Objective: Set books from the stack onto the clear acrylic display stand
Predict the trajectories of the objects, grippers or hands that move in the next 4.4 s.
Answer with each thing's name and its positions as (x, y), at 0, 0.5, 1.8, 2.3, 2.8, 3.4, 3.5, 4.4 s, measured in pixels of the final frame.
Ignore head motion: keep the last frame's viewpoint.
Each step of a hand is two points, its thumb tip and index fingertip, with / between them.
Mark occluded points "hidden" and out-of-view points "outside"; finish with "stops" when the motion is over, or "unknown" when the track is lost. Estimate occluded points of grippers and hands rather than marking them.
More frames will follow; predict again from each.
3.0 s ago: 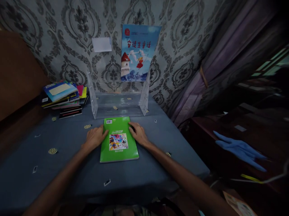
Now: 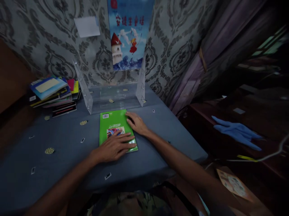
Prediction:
green paperback book: (116, 130) (117, 131) (116, 131) (116, 134) (116, 138) stops
left hand: (128, 149)/(137, 147) (127, 150)/(136, 147) (106, 117)/(108, 114) (106, 118)/(108, 117) (107, 120)/(109, 119) stops
right hand: (127, 120)/(124, 115) (105, 121)/(101, 117) (103, 162)/(97, 157) (104, 171)/(97, 161) (104, 176)/(97, 166) (122, 168)/(116, 152) (123, 167)/(116, 152) (123, 120)/(117, 117)

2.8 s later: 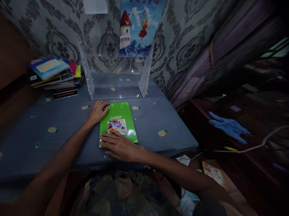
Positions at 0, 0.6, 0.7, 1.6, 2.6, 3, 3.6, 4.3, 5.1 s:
green paperback book: (117, 123) (117, 123) (116, 123) (118, 123) (117, 124) (117, 125) (117, 124) (118, 122) (111, 122)
left hand: (109, 106)/(111, 105) (108, 107)/(110, 105) (108, 107)/(110, 105) (108, 107)/(111, 105) (115, 109)/(117, 105) (125, 108)/(127, 104) (127, 112)/(131, 109) (135, 146)/(141, 141) (123, 147)/(119, 150)
right hand: (105, 153)/(98, 145) (122, 148)/(116, 134) (123, 147)/(117, 134) (124, 108)/(119, 105) (129, 97)/(125, 96) (131, 96)/(125, 96) (129, 97)/(123, 98) (127, 102)/(123, 100) (134, 113)/(130, 111)

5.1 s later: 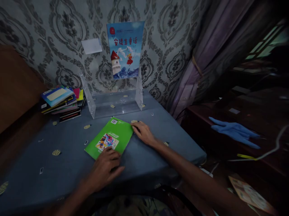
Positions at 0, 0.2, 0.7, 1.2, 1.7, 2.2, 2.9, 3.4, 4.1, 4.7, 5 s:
green paperback book: (111, 139) (111, 136) (106, 131) (104, 129) (105, 129) (105, 128) (104, 129) (104, 129) (105, 129) (110, 149) (111, 160)
left hand: (124, 165)/(120, 169) (109, 156)/(104, 162) (107, 145)/(109, 138) (117, 135)/(117, 127) (120, 118)/(122, 115) (121, 129)/(124, 125) (121, 137)/(125, 132) (113, 142)/(115, 132) (101, 143)/(97, 130) (109, 186)/(104, 160) (91, 193)/(102, 177)
right hand: (133, 127)/(128, 126) (135, 141)/(130, 139) (128, 139)/(123, 139) (124, 133)/(121, 132) (126, 128)/(121, 128) (126, 127)/(122, 127) (127, 134)/(123, 134) (127, 135)/(123, 135) (126, 135)/(122, 135) (137, 152)/(132, 150) (142, 175)/(136, 162)

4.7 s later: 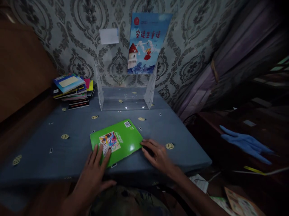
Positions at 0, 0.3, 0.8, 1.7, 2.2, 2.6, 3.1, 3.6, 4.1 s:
green paperback book: (116, 140) (117, 151) (116, 143) (124, 136) stops
left hand: (113, 174)/(110, 150) (96, 177)/(107, 165) (102, 153)/(109, 138) (131, 121)/(133, 118) (134, 122)/(135, 116) (131, 120)/(133, 116) (113, 120)/(114, 116) (113, 121)/(114, 116) (121, 123)/(121, 116)
right hand: (143, 148)/(139, 145) (145, 170)/(142, 156) (146, 157)/(140, 147) (142, 150)/(138, 141) (143, 150)/(138, 144) (138, 131)/(133, 128) (116, 123)/(111, 117) (131, 118)/(127, 113) (134, 112)/(130, 109)

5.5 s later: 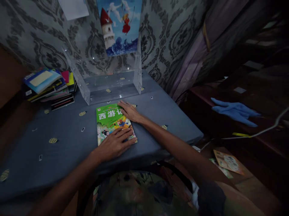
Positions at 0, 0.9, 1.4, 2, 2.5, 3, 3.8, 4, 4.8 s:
left hand: (129, 145)/(136, 140) (120, 154)/(124, 144) (103, 158)/(107, 149) (102, 156)/(107, 149) (101, 148)/(106, 143) unknown
right hand: (121, 110)/(116, 104) (129, 138)/(121, 128) (121, 150)/(110, 144) (102, 136)/(91, 134) (104, 117)/(102, 111) (117, 118)/(117, 110) (120, 115)/(118, 109) (121, 114)/(118, 108) (125, 106)/(121, 102)

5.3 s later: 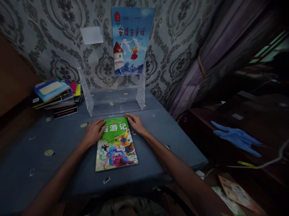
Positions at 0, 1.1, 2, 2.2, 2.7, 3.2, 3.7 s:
left hand: (105, 126)/(106, 122) (125, 125)/(129, 121) (130, 152)/(134, 148) (129, 153)/(133, 150) (129, 158)/(134, 154) (132, 167)/(134, 151) (132, 164)/(133, 152)
right hand: (127, 118)/(123, 115) (128, 117)/(124, 114) (125, 127)/(120, 123) (128, 136)/(122, 132) (141, 161)/(133, 159) (138, 165)/(131, 160) (141, 162)/(135, 158)

